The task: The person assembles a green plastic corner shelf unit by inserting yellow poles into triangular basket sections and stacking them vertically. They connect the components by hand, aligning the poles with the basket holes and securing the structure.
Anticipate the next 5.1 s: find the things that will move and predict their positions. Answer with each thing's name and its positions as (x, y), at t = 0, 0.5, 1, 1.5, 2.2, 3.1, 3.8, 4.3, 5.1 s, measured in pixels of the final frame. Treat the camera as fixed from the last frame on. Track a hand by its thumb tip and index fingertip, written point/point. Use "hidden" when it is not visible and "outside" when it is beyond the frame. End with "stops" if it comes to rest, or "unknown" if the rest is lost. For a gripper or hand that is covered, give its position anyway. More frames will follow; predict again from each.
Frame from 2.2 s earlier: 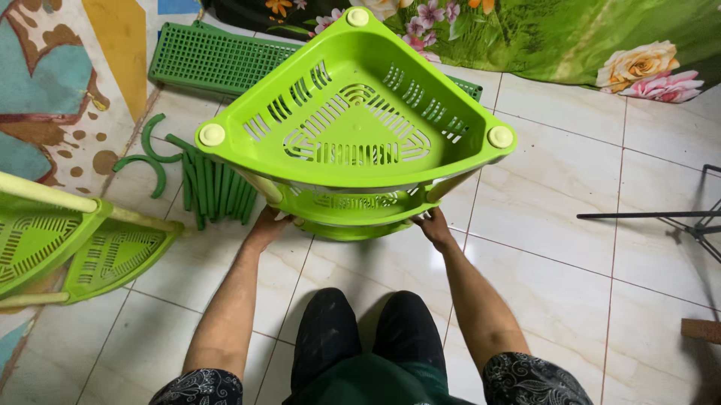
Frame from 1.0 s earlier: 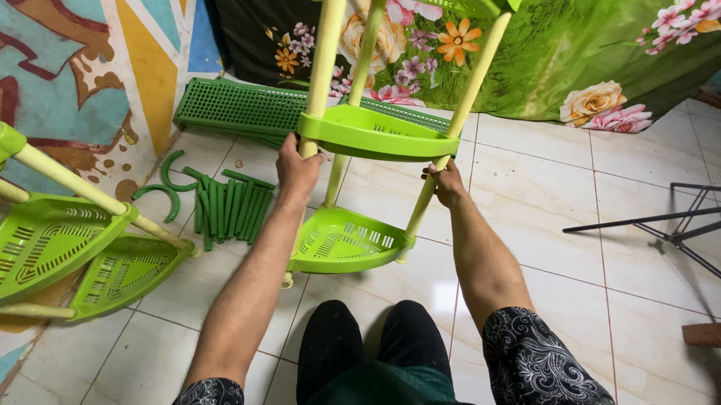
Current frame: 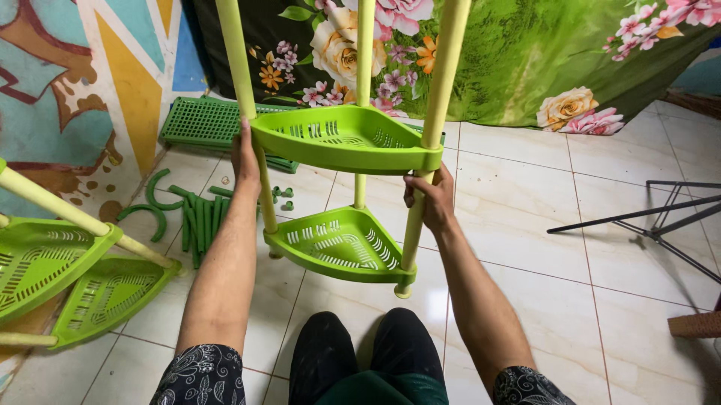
lime green corner shelf with yellow poles: (347, 137) (366, 117) (348, 120) (338, 142) (364, 121) (361, 125) (378, 119) (385, 144) (220, 217)
left hand: (242, 120)/(250, 126) (376, 139)/(344, 126) (276, 139)/(279, 132) (261, 177)/(262, 161) (359, 164)/(344, 148) (304, 153)/(270, 127) (326, 83)/(311, 90) (292, 131)/(288, 121) (127, 276)/(108, 267)
right hand: (407, 178)/(414, 165) (340, 177)/(360, 166) (413, 157)/(450, 125) (381, 212)/(398, 185) (406, 164)/(441, 118) (419, 157)/(427, 150) (457, 149)/(441, 157) (464, 166)/(462, 168) (305, 199)/(301, 189)

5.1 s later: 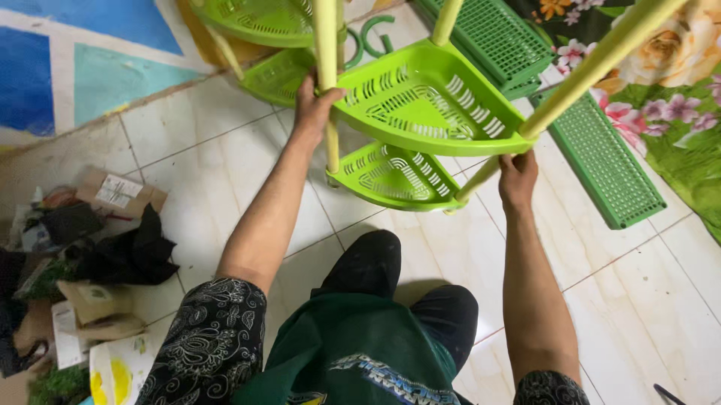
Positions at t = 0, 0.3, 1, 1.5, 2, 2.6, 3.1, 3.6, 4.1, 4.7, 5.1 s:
lime green corner shelf with yellow poles: (426, 107) (302, 116) (199, 127) (187, 124) (195, 129) (278, 124) stops
left hand: (343, 94)/(337, 75) (221, 129)/(209, 119) (148, 168)/(132, 161) (136, 173)/(116, 167) (138, 168)/(111, 170) (382, 103)/(363, 73) (623, 70)/outside (705, 108)/(688, 101) (662, 74)/(688, 53) (524, 71)/(528, 19) (496, 149)/(499, 116)
right hand: (503, 154)/(509, 143) (385, 132)/(389, 120) (312, 109)/(309, 84) (359, 5)/outside (366, 8)/outside (490, 54)/(548, 18) outside outside outside (674, 170)/outside (579, 237)/(595, 256)

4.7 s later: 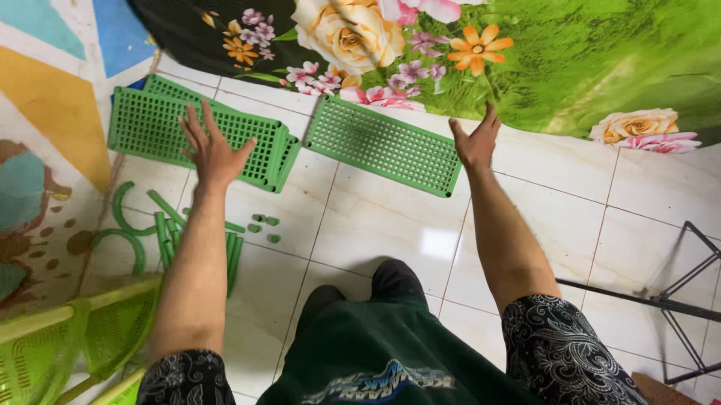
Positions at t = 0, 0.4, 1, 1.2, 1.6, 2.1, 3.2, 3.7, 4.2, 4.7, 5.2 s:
green rectangular perforated shelf panel: (383, 146) (383, 146) (391, 131) (398, 126) (412, 138) (388, 131) (391, 163) (390, 129) (374, 163) (367, 158) (372, 178)
left hand: (255, 142)/(203, 102) (315, 193)/(291, 161) (327, 206)/(317, 193) (325, 196)/(319, 185) (288, 129)/(277, 119) (210, 113)/(224, 102) (224, 172)/(203, 141) (226, 127)/(221, 122) (177, 121)/(196, 122) (225, 156)/(213, 114) (200, 146)/(209, 149)
right hand: (453, 121)/(491, 99) (445, 191)/(469, 191) (456, 166)/(455, 178) (470, 152)/(469, 164) (533, 160)/(525, 170) (569, 165)/(555, 167) (547, 173)/(553, 156) (567, 168)/(569, 157) (542, 177)/(532, 181) (499, 192)/(486, 196) (546, 180)/(551, 161)

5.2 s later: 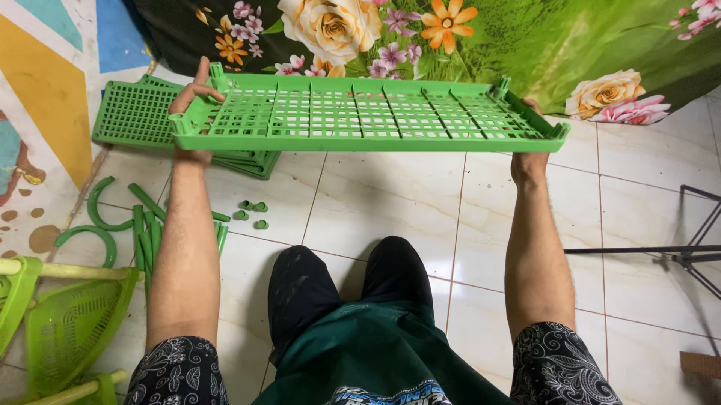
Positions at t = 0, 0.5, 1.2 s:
green rectangular perforated shelf panel: (366, 115) (377, 129) (380, 204)
left hand: (208, 96)/(216, 98) (261, 141)/(257, 133) (304, 204)/(298, 199)
right hand: (519, 116)/(520, 100) (497, 145)/(499, 143) (457, 213)/(462, 220)

